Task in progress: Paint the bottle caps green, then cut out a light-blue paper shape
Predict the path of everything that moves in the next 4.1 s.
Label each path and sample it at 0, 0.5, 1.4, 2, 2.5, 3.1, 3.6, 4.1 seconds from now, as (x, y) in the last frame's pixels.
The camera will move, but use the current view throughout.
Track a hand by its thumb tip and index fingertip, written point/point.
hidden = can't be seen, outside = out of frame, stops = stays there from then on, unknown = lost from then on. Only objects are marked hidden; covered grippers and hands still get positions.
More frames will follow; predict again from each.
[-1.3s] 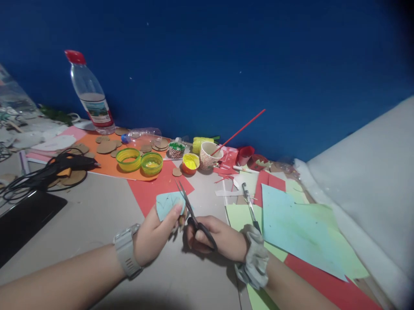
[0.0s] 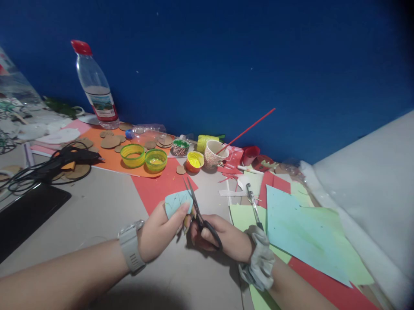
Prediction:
left hand: (190, 201)/(186, 223) (191, 203)/(185, 225) (191, 203)/(181, 225) (186, 201)/(182, 225) (187, 201)/(180, 224) (188, 201)/(180, 224) (179, 193)/(181, 221) (191, 203)/(182, 223)

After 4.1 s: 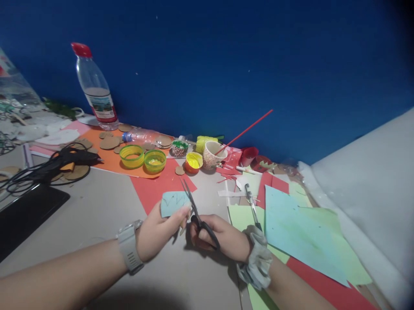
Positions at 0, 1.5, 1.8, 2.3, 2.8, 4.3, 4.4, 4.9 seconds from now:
small light-blue paper piece: (175, 202) (173, 197) (173, 190) (177, 189) (174, 193) (180, 185) (183, 186) (178, 185)
left hand: (189, 202)/(180, 223) (182, 194)/(181, 217) (180, 191)/(175, 220) (178, 192)/(171, 213) (186, 203)/(177, 220) (179, 191)/(178, 211) (179, 190)/(176, 211) (179, 195)/(179, 215)

